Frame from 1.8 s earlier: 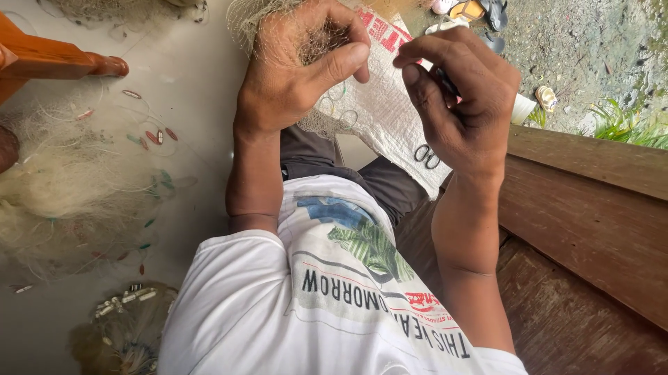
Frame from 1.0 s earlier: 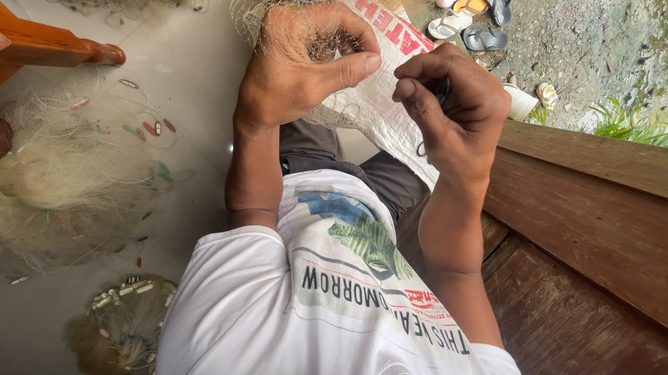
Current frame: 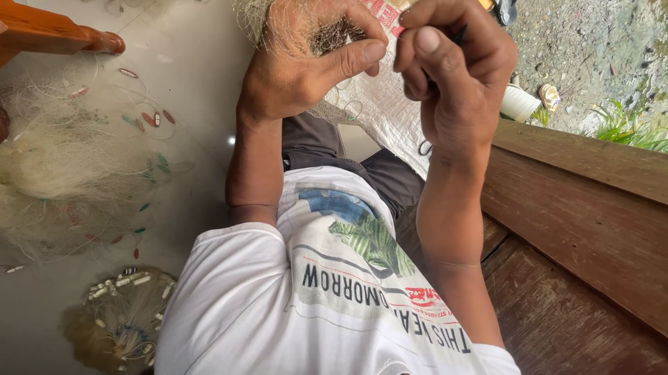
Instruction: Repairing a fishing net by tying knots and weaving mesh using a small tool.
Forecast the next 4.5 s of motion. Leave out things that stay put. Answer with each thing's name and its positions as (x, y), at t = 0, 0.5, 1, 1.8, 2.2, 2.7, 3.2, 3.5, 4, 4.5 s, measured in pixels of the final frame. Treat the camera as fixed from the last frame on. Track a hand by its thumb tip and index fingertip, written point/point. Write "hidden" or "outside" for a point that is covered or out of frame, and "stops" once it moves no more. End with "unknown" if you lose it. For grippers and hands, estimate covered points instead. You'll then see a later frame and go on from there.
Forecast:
tan fine-mesh fishing net: (311, 33) (311, 35) (311, 31) (311, 40) (307, 40) (305, 46) (303, 54) (307, 62) (302, 63) (321, 40)
slim black netting needle: (457, 37) (440, 44) (441, 46) (442, 50) (439, 54) (437, 73) (429, 85) (431, 100) (430, 107) (516, 108)
left hand: (386, 42)/(374, 57) (383, 48)/(377, 53) (377, 49)/(374, 62) (375, 47)/(373, 62) (374, 45)/(371, 50) (372, 54)/(368, 59) (363, 60)/(356, 72) (349, 55)/(345, 70) (360, 56)/(352, 69) (369, 23)/(372, 33)
right hand: (424, 30)/(410, 28) (401, 20)/(401, 52) (405, 31)/(403, 48) (406, 35)/(401, 48) (397, 46)/(392, 50) (397, 64)/(388, 63) (394, 77)/(390, 84) (397, 94)/(391, 97) (394, 99)/(391, 101) (565, 92)/(552, 60)

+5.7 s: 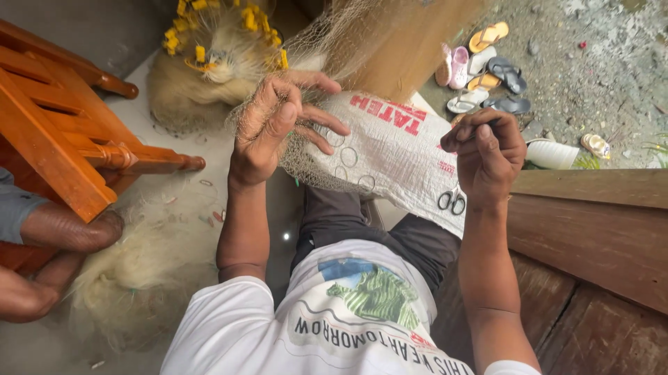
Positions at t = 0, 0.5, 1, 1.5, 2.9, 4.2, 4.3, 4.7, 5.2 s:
tan fine-mesh fishing net: (318, 68) (342, 94) (359, 68) (354, 81) (334, 83) (318, 93) (320, 96) stops
slim black netting needle: (470, 133) (398, 155) (435, 110) (432, 127) (418, 117) (407, 123) (413, 118) (428, 132) (393, 129)
left hand: (284, 99)/(310, 113) (306, 134)/(341, 117) (288, 112)/(310, 123) (293, 112)/(312, 126) (292, 134)/(316, 133) (358, 130)/(312, 136) (356, 129)/(313, 134) (358, 127)/(314, 137) (358, 129)/(324, 136)
right hand: (484, 127)/(475, 121) (345, 155)/(378, 118) (414, 100)/(406, 96) (380, 145)/(394, 108) (379, 105)/(379, 107) (383, 122)/(385, 96) (396, 122)/(396, 84) (411, 135)/(403, 119) (380, 130)/(369, 118)

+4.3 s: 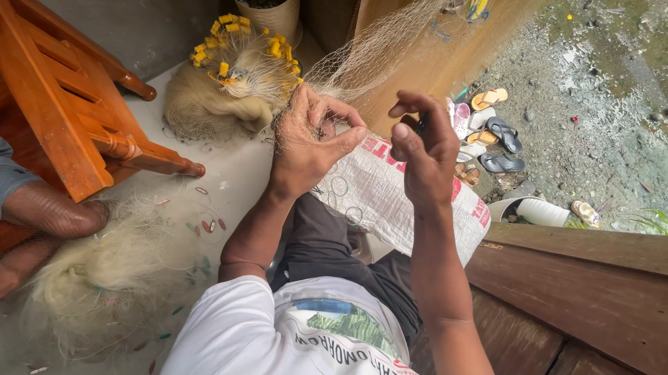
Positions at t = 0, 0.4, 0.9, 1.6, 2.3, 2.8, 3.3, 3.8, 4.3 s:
tan fine-mesh fishing net: (334, 89) (330, 86) (333, 89) (356, 78) (362, 83) (368, 96) (348, 87) (322, 109) (322, 113)
slim black netting needle: (413, 124) (426, 129) (395, 124) (397, 131) (396, 130) (415, 131) (459, 111) (492, 101) (547, 79)
left hand: (361, 124)/(322, 121) (363, 122)/(323, 122) (363, 126)/(332, 123) (376, 128)/(338, 116) (392, 133)/(356, 116) (398, 145)/(383, 121) (375, 132)/(339, 120) (365, 122)/(326, 118) (373, 123)/(328, 113)
right hand: (398, 123)/(402, 93) (410, 131)/(405, 114) (383, 125)/(375, 109) (399, 136)/(391, 120) (401, 137)/(399, 113) (407, 135)/(408, 120) (477, 117)/(468, 104) (513, 99)/(507, 96) (597, 66)/(577, 56)

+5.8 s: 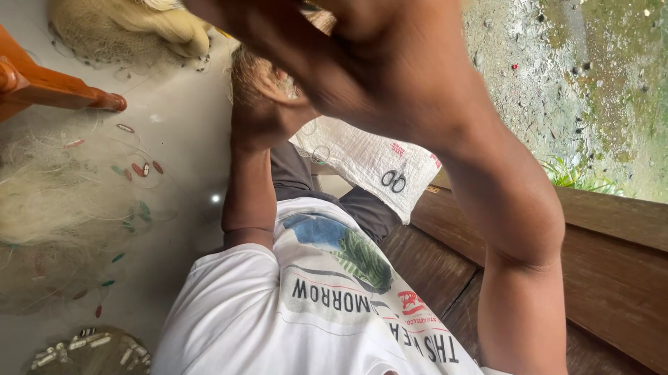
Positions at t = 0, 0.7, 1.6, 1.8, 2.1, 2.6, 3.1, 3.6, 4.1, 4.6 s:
tan fine-mesh fishing net: (261, 68) (264, 62) (283, 71) (284, 76) (270, 76) (268, 73) (265, 80) stops
slim black netting needle: hidden (346, 81) (494, 169) (436, 119) (382, 93) (386, 103) (394, 102) (386, 91) (378, 88) (391, 99)
left hand: (338, 90)/(317, 45) (319, 96)/(272, 66) (349, 97)/(294, 81) (355, 99)/(295, 83) (349, 98)/(280, 82) (344, 96)/(289, 84) (338, 102)/(278, 88) (331, 106)/(280, 87) (325, 110)/(275, 91) (328, 106)/(275, 90)
right hand: (266, 0)/(282, 33) (352, 72)/(353, 74) (497, 168)/(507, 168) (420, 122)/(424, 105) (361, 84)/(364, 81) (366, 86)/(366, 87) (375, 84)/(376, 87) (368, 75)/(370, 79) (365, 76)/(364, 80) (371, 79)/(370, 83)

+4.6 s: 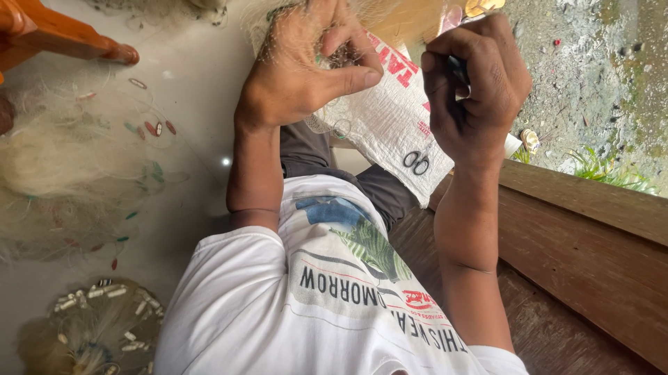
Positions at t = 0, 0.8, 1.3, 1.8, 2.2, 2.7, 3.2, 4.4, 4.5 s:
tan fine-mesh fishing net: (308, 37) (324, 63) (325, 65) (321, 75) (329, 70) (326, 53) (310, 50) (322, 58) (341, 45)
slim black netting needle: (457, 71) (481, 94) (466, 94) (478, 97) (459, 137) (442, 134) (406, 142) (406, 146) (410, 148)
left hand: (380, 75)/(323, 52) (387, 90)/(346, 70) (387, 92)/(338, 75) (388, 93)/(341, 87) (348, 84)/(333, 76) (334, 70)/(335, 47) (326, 75)/(327, 63) (327, 54)/(342, 60) (346, 53)/(351, 58)
right hand: (436, 45)/(434, 50) (450, 72)/(454, 78) (436, 82)/(439, 82) (468, 100)/(459, 92) (476, 136)/(475, 118) (434, 144)/(446, 114) (401, 142)/(415, 121) (408, 148)/(401, 140) (412, 152)/(404, 143)

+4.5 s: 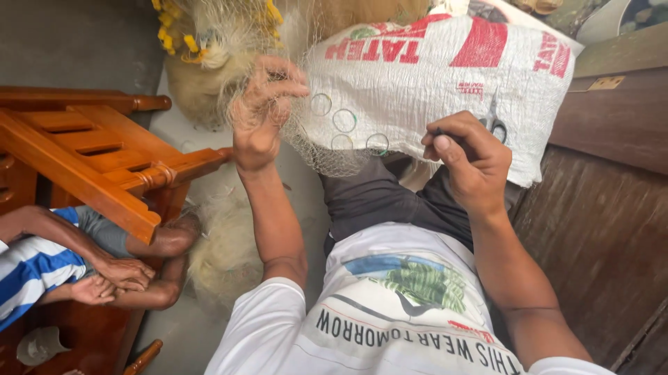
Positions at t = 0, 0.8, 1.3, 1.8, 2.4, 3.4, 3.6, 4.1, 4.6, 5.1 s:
tan fine-mesh fishing net: (282, 94) (280, 82) (286, 89) (281, 98) (277, 133) (264, 85) (259, 80) (247, 74) (230, 77) (228, 71)
slim black netting needle: (438, 132) (453, 156) (418, 112) (341, 143) (376, 193) hidden hidden (332, 166) (394, 107) (336, 52)
left hand: (286, 100)/(305, 94) (217, 118)/(288, 67) (281, 113)/(305, 86) (270, 217)/(301, 123) (298, 258)/(303, 101) (265, 140)/(261, 77) (278, 167)/(265, 56) (217, 89)/(225, 77) (224, 106)/(229, 96) (229, 105)/(226, 108)
right hand: (440, 138)/(431, 130) (460, 153)/(452, 145) (402, 121)/(406, 83) (294, 165)/(302, 105) (336, 212)/(329, 211) (302, 177)/(288, 176) (293, 165)/(277, 164) (295, 153)/(288, 142) (365, 112)/(361, 60) (275, 68)/(286, 71)

